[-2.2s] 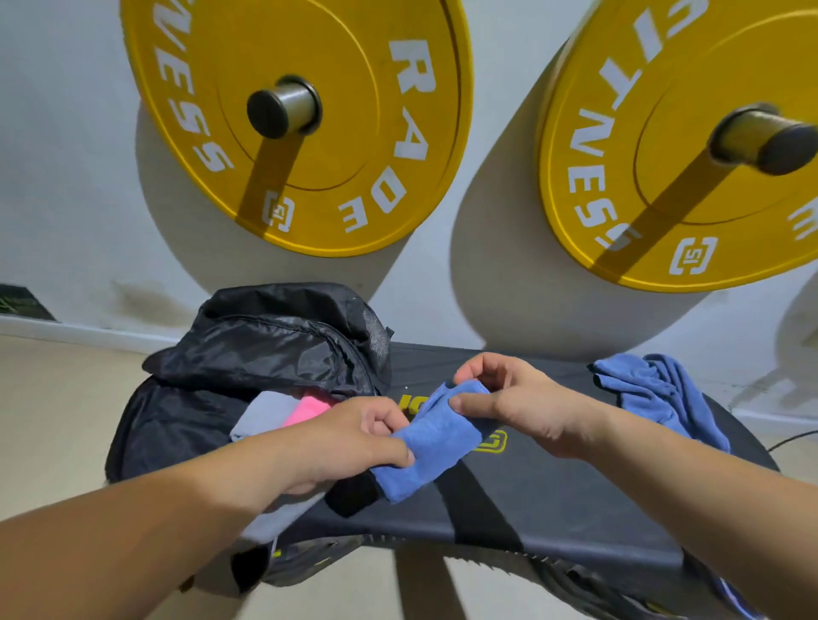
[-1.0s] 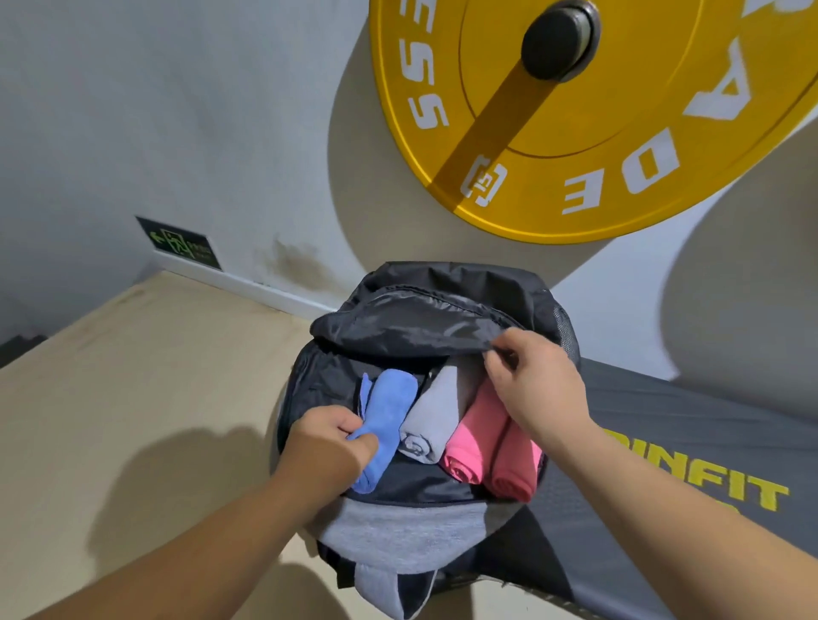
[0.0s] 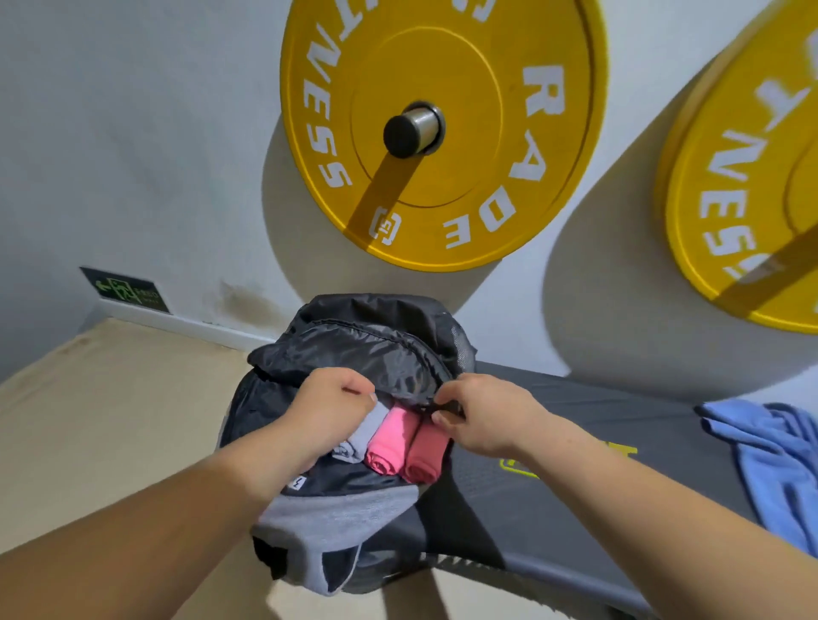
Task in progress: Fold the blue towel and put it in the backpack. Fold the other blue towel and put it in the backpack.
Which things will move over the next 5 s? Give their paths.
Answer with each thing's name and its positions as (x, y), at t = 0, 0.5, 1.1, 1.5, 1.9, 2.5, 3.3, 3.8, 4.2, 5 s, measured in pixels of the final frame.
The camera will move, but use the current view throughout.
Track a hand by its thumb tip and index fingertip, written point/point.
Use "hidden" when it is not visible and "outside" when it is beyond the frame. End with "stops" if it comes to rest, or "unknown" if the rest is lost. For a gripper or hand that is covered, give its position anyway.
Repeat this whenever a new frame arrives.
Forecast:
blue towel: (773, 460) (773, 460) (785, 548) (699, 467) (545, 526) (576, 509) (580, 488) (585, 513) (572, 493) (576, 509)
black and gray backpack: (348, 422) (334, 394) stops
left hand: (366, 401)/(375, 406) (683, 461)/(699, 471) (681, 500)/(691, 514) (693, 412)/(699, 353) (698, 477)/(665, 469) (575, 447)/(572, 449) (534, 433)/(516, 425) (651, 440)/(661, 442) (622, 396)/(618, 397) (645, 433)/(657, 437)
right hand: (436, 414)/(440, 408) (730, 463)/(732, 469) outside (728, 396)/(739, 393) (715, 460)/(717, 426) (697, 474)/(740, 468) (748, 422)/(763, 439) (671, 420)/(670, 430) (669, 423)/(669, 437) (666, 436)/(676, 447)

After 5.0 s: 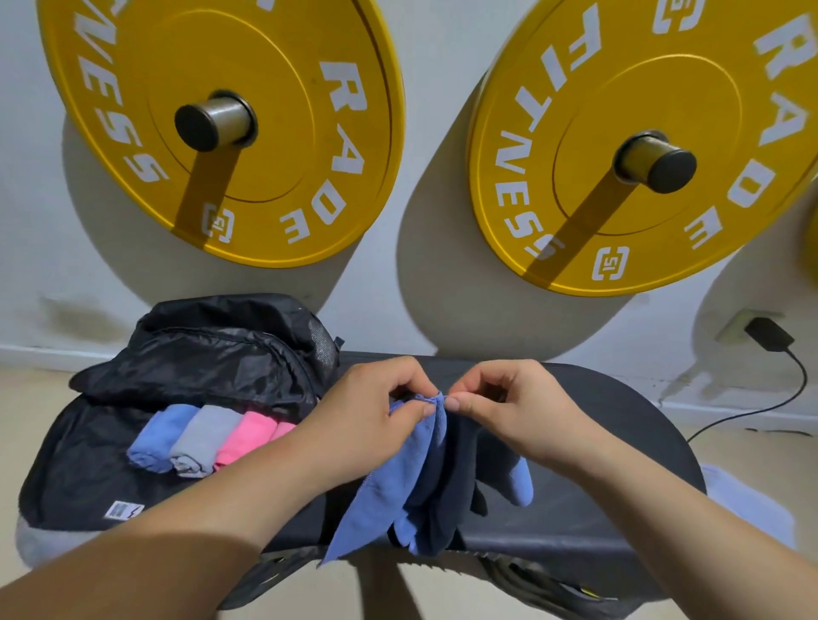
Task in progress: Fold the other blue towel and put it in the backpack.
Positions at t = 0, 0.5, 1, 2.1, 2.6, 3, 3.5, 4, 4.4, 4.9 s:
blue towel: (422, 473) (398, 428) (412, 465) (408, 487) (399, 452) (400, 442) (443, 414) (442, 417) (432, 446) (435, 422)
left hand: (428, 399)/(434, 400) (351, 360)/(353, 359) (404, 369)/(395, 379) (423, 396)/(425, 389) (375, 329)/(379, 333) (350, 334)/(350, 339) (331, 346)/(344, 325) (319, 358)/(343, 354) (311, 385)/(330, 377) (322, 367)/(328, 367)
right hand: (447, 398)/(454, 406) (475, 372)/(495, 390) (439, 383)/(424, 404) (454, 415)/(419, 398) (462, 437)/(452, 439) (515, 422)/(505, 432) (557, 366)/(560, 357) (575, 365)/(575, 361) (551, 412)/(545, 400) (567, 365)/(580, 372)

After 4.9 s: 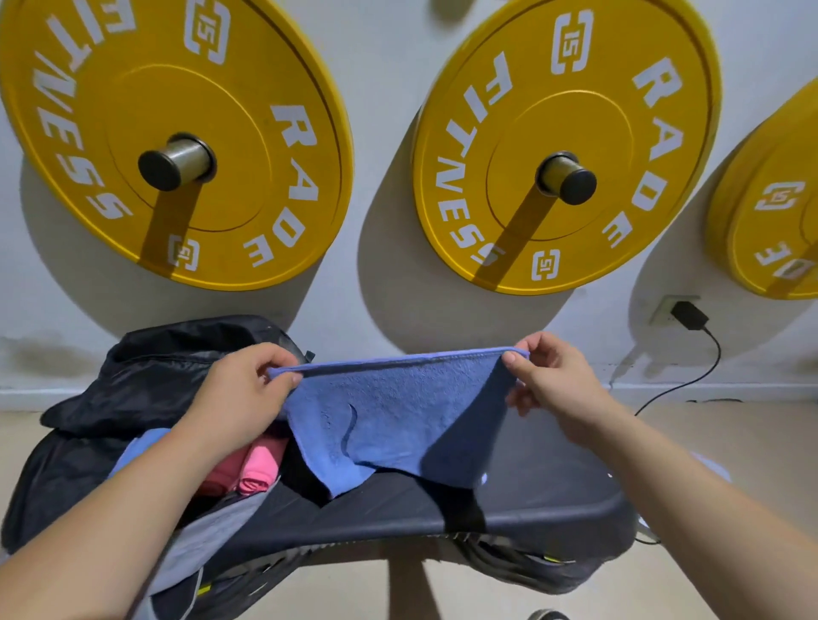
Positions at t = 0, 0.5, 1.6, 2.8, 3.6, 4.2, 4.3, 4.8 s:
blue towel: (396, 415) (409, 421) (411, 464) (409, 482) (420, 449) (431, 438) (426, 439) (405, 438)
left hand: (292, 377)/(297, 376) (289, 363)/(303, 370) (303, 492)/(304, 502) (342, 457)/(342, 442) (361, 370)/(372, 363) (406, 450)/(397, 429) (396, 449)/(385, 419) (381, 517)/(372, 501)
right hand: (506, 356)/(516, 361) (526, 344)/(535, 350) (525, 495)/(523, 490) (481, 441)/(484, 440) (489, 467)/(491, 466) (479, 468)/(498, 480) (470, 472)/(491, 483) (409, 506)/(424, 495)

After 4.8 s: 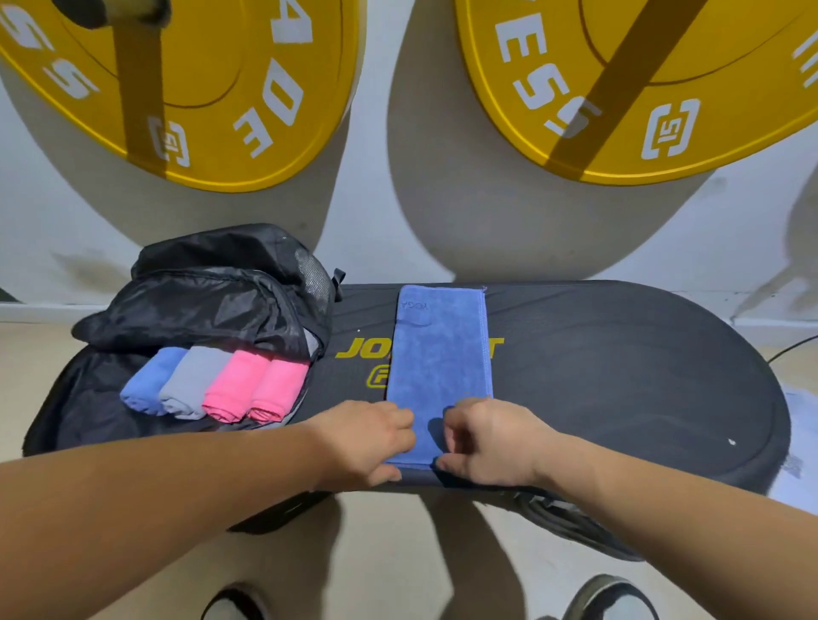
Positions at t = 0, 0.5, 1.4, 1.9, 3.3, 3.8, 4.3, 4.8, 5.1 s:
blue towel: (438, 377) (434, 367) (435, 367) (435, 365) (435, 355) (426, 364) (424, 361) (420, 375) (422, 373)
left hand: (404, 467)/(396, 446) (390, 434)/(385, 435) (388, 429)/(389, 428) (389, 442)/(392, 444) (385, 413)/(400, 411) (387, 405)/(386, 400) (386, 430)/(389, 418) (376, 412)/(377, 396) (373, 424)/(381, 417)
right hand: (439, 460)/(458, 447) (437, 463)/(439, 438) (479, 445)/(474, 438) (460, 444)/(458, 445) (464, 412)/(459, 398) (463, 396)/(466, 395) (463, 420)/(470, 411) (458, 391)/(464, 389) (460, 409)/(452, 403)

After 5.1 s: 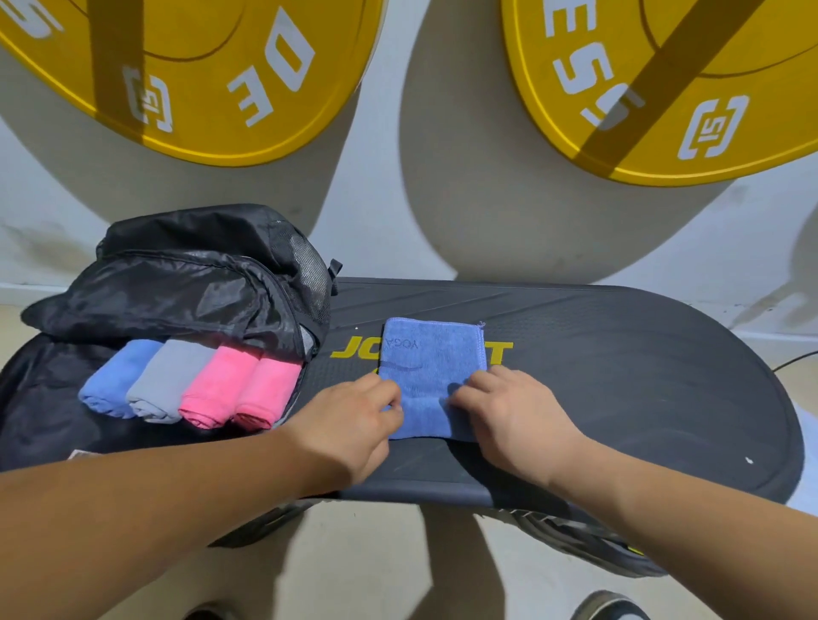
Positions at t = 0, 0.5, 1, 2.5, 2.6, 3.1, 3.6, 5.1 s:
blue towel: (431, 378) (421, 394) (420, 404) (400, 353) (373, 343) (89, 370) (2, 390) (30, 352)
black and gray backpack: (166, 352) (166, 352) (166, 352) (166, 352) (166, 352) (166, 352) (164, 376) (159, 363)
rolled pink towel: (219, 385) (219, 385) (219, 385) (219, 385) (219, 385) (219, 385) (219, 385) (224, 321)
rolled pink towel: (267, 391) (267, 391) (267, 391) (267, 391) (267, 391) (267, 391) (267, 391) (247, 346)
left hand: (376, 435)/(385, 426) (383, 433)/(394, 421) (383, 450)/(378, 431) (417, 367)/(374, 369) (405, 344)/(353, 347) (145, 360)/(144, 341) (26, 376)/(17, 392) (255, 391)/(261, 375)
right hand: (472, 419)/(462, 413) (472, 424)/(455, 399) (461, 383)/(465, 389) (402, 305)/(426, 299) (378, 293)/(407, 280) (146, 258)/(218, 282) (151, 322)/(183, 289) (269, 278)/(259, 282)

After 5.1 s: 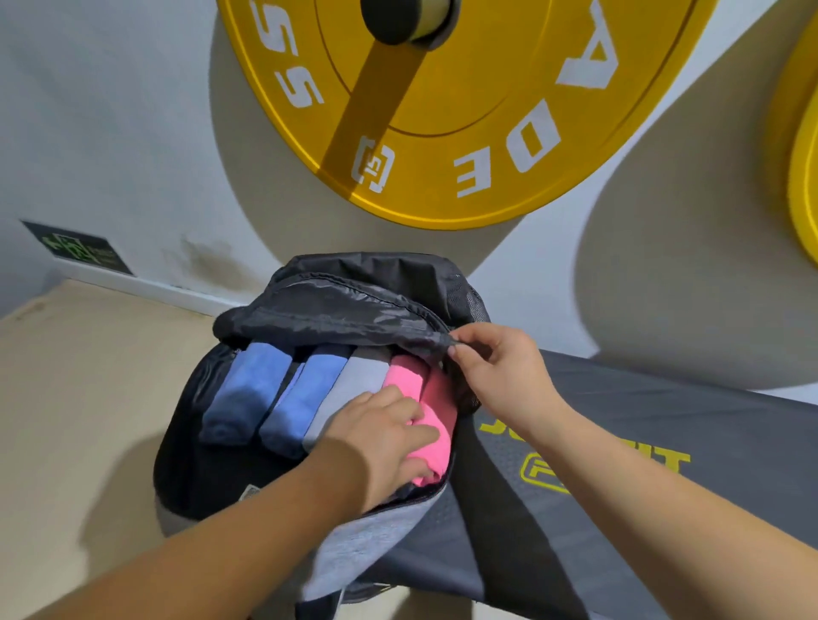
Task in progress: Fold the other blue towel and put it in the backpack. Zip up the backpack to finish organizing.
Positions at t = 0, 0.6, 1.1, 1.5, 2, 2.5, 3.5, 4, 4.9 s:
blue towel: (304, 401) (304, 401) (304, 401) (304, 401) (304, 401) (311, 399) (315, 356) (319, 352) hidden
blue towel: (247, 394) (247, 394) (247, 394) (247, 394) (247, 394) (233, 390) (253, 347) (273, 340) hidden
black and gray backpack: (326, 409) (327, 416) (321, 411) (322, 409) (325, 411) (332, 419) (321, 398) (318, 392) (288, 422)
rolled gray towel: (351, 390) (356, 376) (362, 354) (357, 354) (358, 347) (301, 368) (301, 368) (301, 368) hidden
rolled pink towel: (403, 384) (395, 412) (398, 389) (402, 369) (400, 367) (385, 365) (350, 360) (350, 360) hidden
rolled pink towel: (435, 422) (434, 408) (434, 408) (432, 392) (435, 378) (422, 383) (396, 394) (396, 394) hidden
left hand: (431, 468)/(427, 446) (409, 450)/(403, 402) (398, 414)/(405, 375) (437, 419)/(425, 377) (425, 395)/(423, 376) (326, 429)/(316, 376) (312, 366)/(293, 342) (282, 346)/(280, 358) (116, 278)/(121, 264)
right hand: (454, 349)/(447, 352) (439, 375)/(432, 354) (431, 341)/(442, 348) (434, 346)/(439, 348) (437, 334)/(438, 337) (336, 357)/(348, 323) (342, 311)/(355, 313) (353, 307)/(362, 310) (265, 432)/(297, 410)

